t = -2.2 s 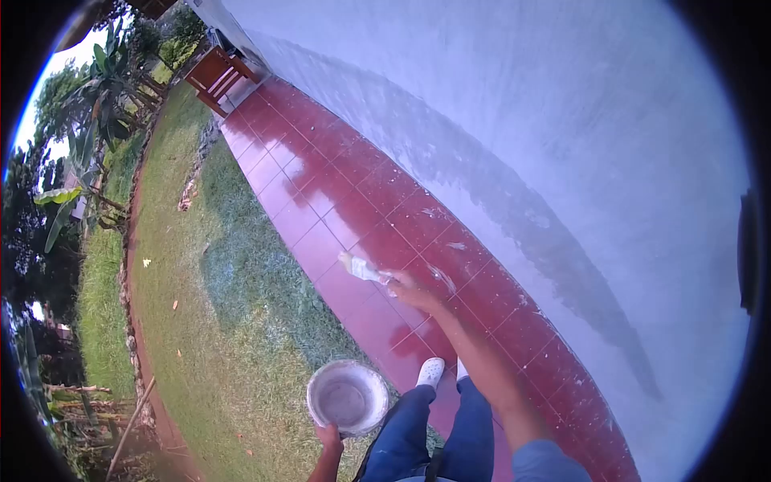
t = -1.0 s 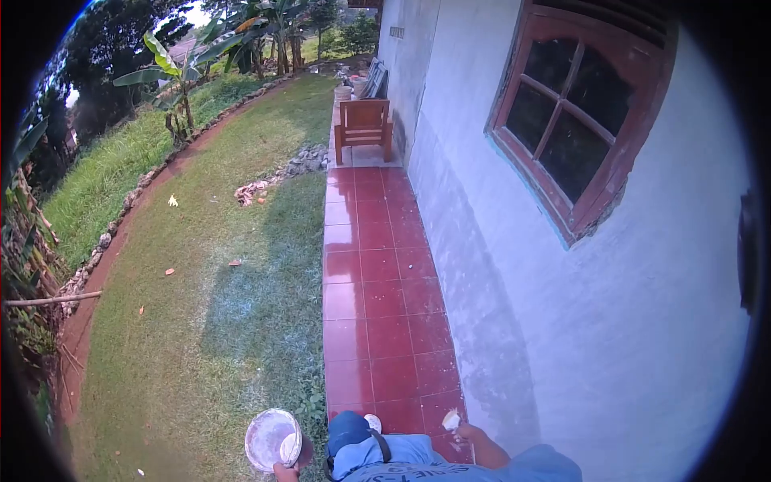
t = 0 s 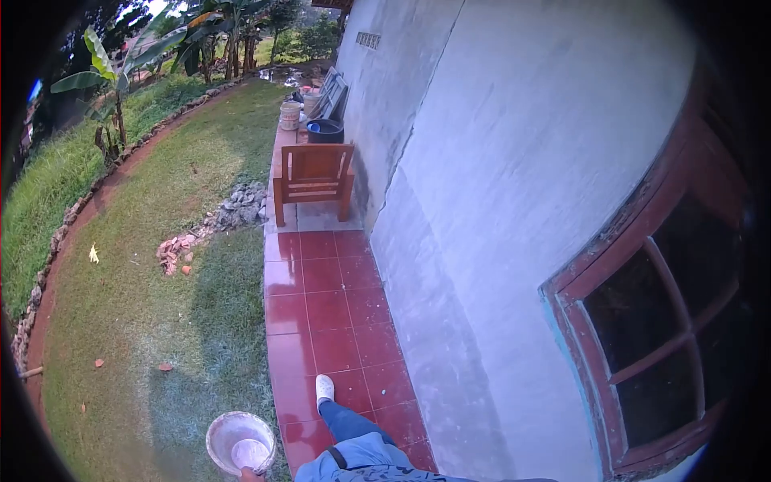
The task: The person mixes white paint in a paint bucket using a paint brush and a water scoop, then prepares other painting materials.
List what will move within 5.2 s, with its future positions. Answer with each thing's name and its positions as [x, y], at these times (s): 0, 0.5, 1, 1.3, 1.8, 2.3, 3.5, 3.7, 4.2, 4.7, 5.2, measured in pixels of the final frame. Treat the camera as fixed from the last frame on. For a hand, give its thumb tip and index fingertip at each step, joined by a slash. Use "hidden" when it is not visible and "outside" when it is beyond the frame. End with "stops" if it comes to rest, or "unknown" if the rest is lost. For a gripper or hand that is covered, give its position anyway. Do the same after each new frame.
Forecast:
small paint-stained bucket: [241, 443] [232, 370] [202, 263] [186, 218] [195, 228] [174, 218] [200, 122] [202, 120] [202, 116] [234, 97] [259, 93]
white paint brush: [426, 375] [377, 222] [313, 200] [283, 181] [236, 162] [249, 185] [219, 152] [226, 131] [241, 95] [229, 118] [249, 109]
left hand: [245, 447]/[247, 443] [237, 377]/[240, 378] [202, 269]/[200, 278] [195, 224]/[191, 232] [202, 230]/[201, 239] [173, 218]/[174, 222] [193, 124]/[192, 126] [196, 121]/[196, 123] [199, 115]/[199, 118] [229, 97]/[230, 99] [254, 92]/[254, 94]
right hand: [439, 466]/[436, 471] [382, 231]/[382, 233] [315, 205]/[313, 207] [286, 186]/[285, 187] [241, 162]/[242, 164] [249, 187]/[249, 189] [217, 154]/[216, 153] [218, 148]/[217, 147] [238, 97]/[238, 98] [228, 118]/[226, 118] [248, 109]/[246, 109]

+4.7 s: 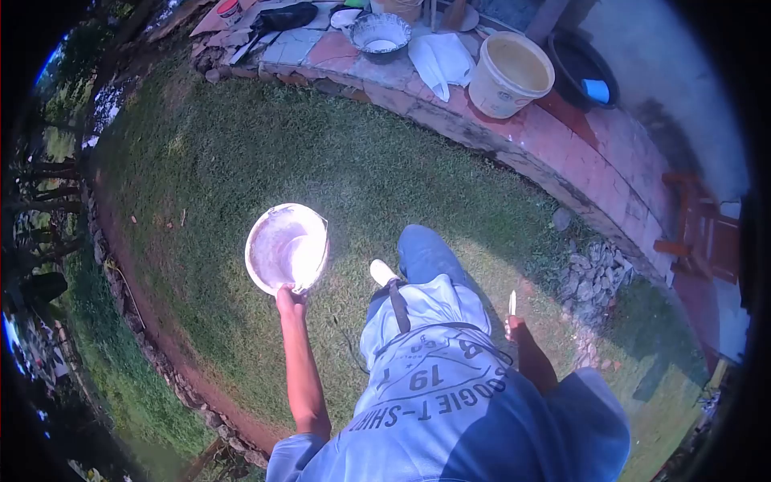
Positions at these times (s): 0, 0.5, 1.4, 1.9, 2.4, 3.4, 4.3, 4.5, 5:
small paint-stained bucket: [287, 249] [309, 106] [394, 71] [459, 77] [539, 126] [553, 123] stops
white paint brush: [512, 307] [452, 197] [446, 216] [558, 182] [572, 172] [572, 217] [573, 128] [548, 127] [545, 132]
left hand: [292, 285]/[289, 278] [294, 131]/[298, 136] [374, 78]/[376, 82] [438, 77]/[438, 80] [523, 119]/[520, 123] [547, 124]/[541, 124] [534, 121]/[527, 125] [521, 122]/[517, 126] [486, 127]/[478, 132]
right hand: [507, 314]/[505, 321] [449, 203]/[447, 214] [441, 213]/[434, 216] [546, 183]/[542, 185] [564, 171]/[559, 171] [573, 218]/[567, 221] [578, 136]/[576, 140] [554, 134]/[554, 138] [552, 135]/[553, 138]

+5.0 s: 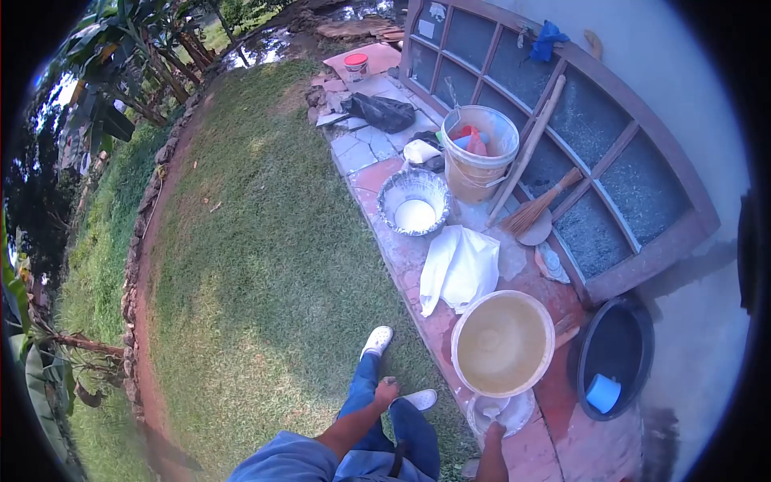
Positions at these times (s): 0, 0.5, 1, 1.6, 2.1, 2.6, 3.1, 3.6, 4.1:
left hand: [399, 383]/[394, 379] [377, 367]/[376, 361] [401, 348]/[402, 344] [447, 368]/[450, 367] [476, 382]/[477, 383] [467, 385]/[469, 386] [475, 388]/[475, 385] [485, 388]/[482, 383] [466, 357]/[460, 355]
right hand: [495, 420]/[497, 420] [491, 421]/[493, 423] [483, 461]/[480, 462] [476, 476]/[472, 474] [475, 477]/[470, 476] [475, 473]/[470, 472] [472, 475]/[468, 473] [470, 476]/[466, 473] [464, 479]/[460, 476]

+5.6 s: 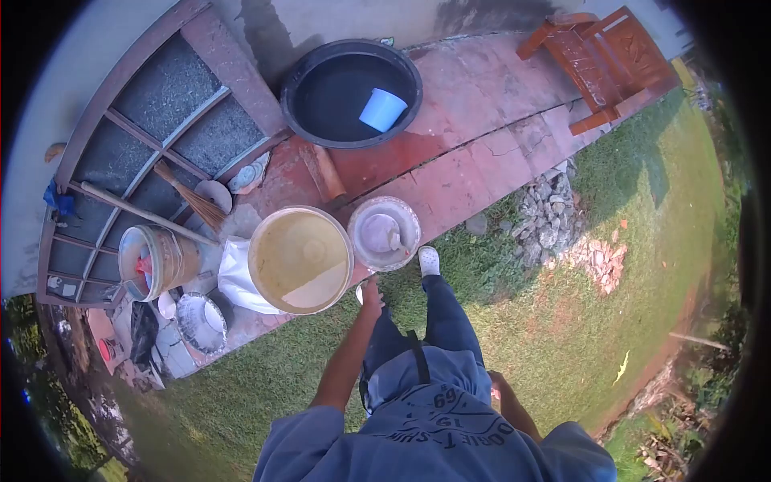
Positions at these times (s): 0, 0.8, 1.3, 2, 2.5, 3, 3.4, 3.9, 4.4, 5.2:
small paint-stained bucket: [383, 234] [392, 223] [389, 224] [390, 220] [389, 221] [388, 220] [384, 223] [386, 217] stops
blue plastic water scoop: [383, 110] [383, 110] [367, 119] [362, 121] [360, 112] [390, 144] [387, 178] [385, 178] [392, 178] [392, 178]
left hand: [375, 272]/[369, 278] [389, 246]/[374, 247] [384, 249]/[368, 251] [387, 242]/[371, 247] [388, 242]/[372, 252] [387, 242]/[372, 251] [383, 243]/[368, 254] [385, 240]/[370, 244] stops
right hand: [481, 371]/[479, 372] [421, 102]/[417, 97] [375, 104]/[358, 95] [378, 122]/[377, 114] [378, 118]/[384, 111] [412, 146]/[408, 143] [415, 183]/[408, 172] [410, 188]/[404, 175] [417, 191]/[410, 177] [415, 191]/[410, 179]

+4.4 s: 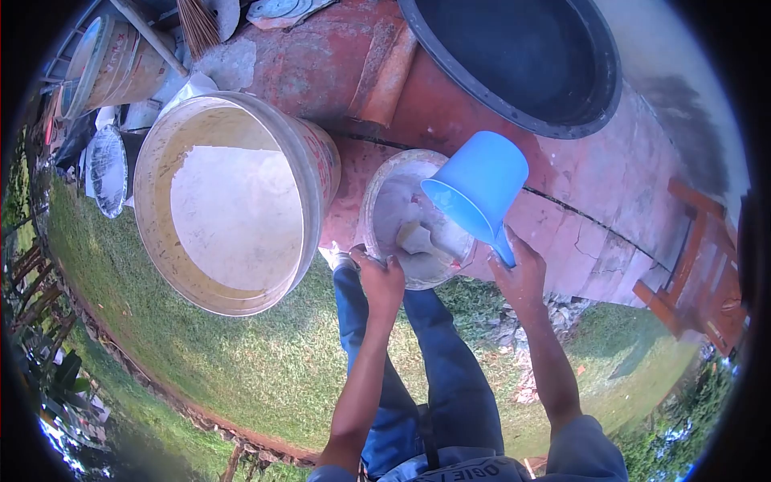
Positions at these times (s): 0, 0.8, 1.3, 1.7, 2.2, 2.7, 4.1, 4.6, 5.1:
small paint-stained bucket: [418, 219] [417, 221] [411, 223] [416, 223] [419, 228] [429, 225] [435, 227] [454, 230] [462, 219]
white paint brush: [422, 242] [422, 242] [422, 242] [422, 242] [422, 242] [422, 242] [425, 234] [474, 210] [471, 213]
blue plastic water scoop: [478, 188] [479, 189] [483, 187] [484, 187] [553, 99] [575, 94] stops
left hand: [390, 256]/[359, 245] [386, 259]/[354, 243] [377, 261]/[353, 244] [388, 257]/[361, 239] [387, 264]/[366, 241] [408, 268]/[393, 240] [419, 265]/[385, 231] [417, 278]/[414, 253] [431, 261]/[424, 235]
right hand: [495, 254]/[508, 225] [494, 253]/[505, 226] [493, 257]/[505, 232] [492, 255]/[503, 230] [562, 165]/[553, 159] [476, 220]/[482, 200] [429, 239]/[434, 229] [490, 223]/[494, 208] [483, 227]/[489, 216]

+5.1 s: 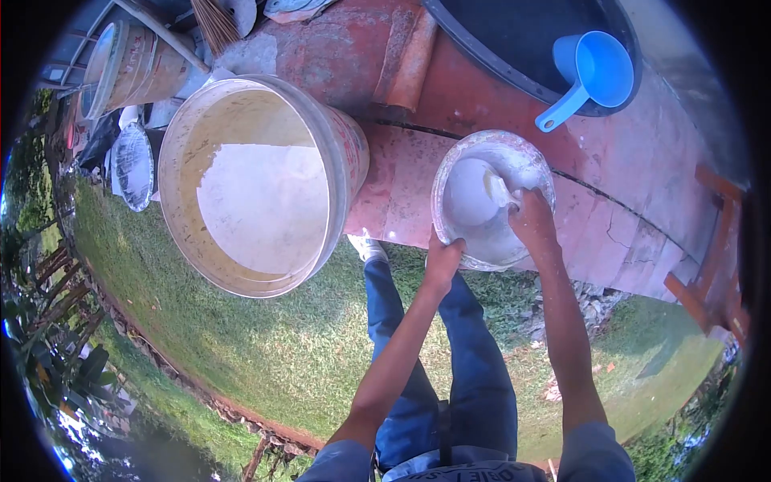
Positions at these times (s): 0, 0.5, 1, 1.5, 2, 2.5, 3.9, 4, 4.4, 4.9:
small paint-stained bucket: [493, 200] [493, 199] [503, 201] [508, 204] [550, 288] [584, 388] outside outside hidden hidden
white paint brush: [501, 193] [493, 184] [485, 212] [487, 223] [514, 259] [556, 314] [475, 415] [499, 469] [331, 460] [321, 388]
left hand: [462, 243]/[454, 217] [466, 233]/[443, 204] [477, 238]/[456, 204] [482, 242]/[467, 212] [507, 328]/[505, 287] [509, 439]/[522, 396] outside outside outside unknown
right hand: [514, 207]/[519, 196] [494, 200]/[495, 183] [499, 216]/[499, 208] [497, 226]/[497, 216] [537, 293]/[544, 275] [574, 408]/[581, 393] outside unknown

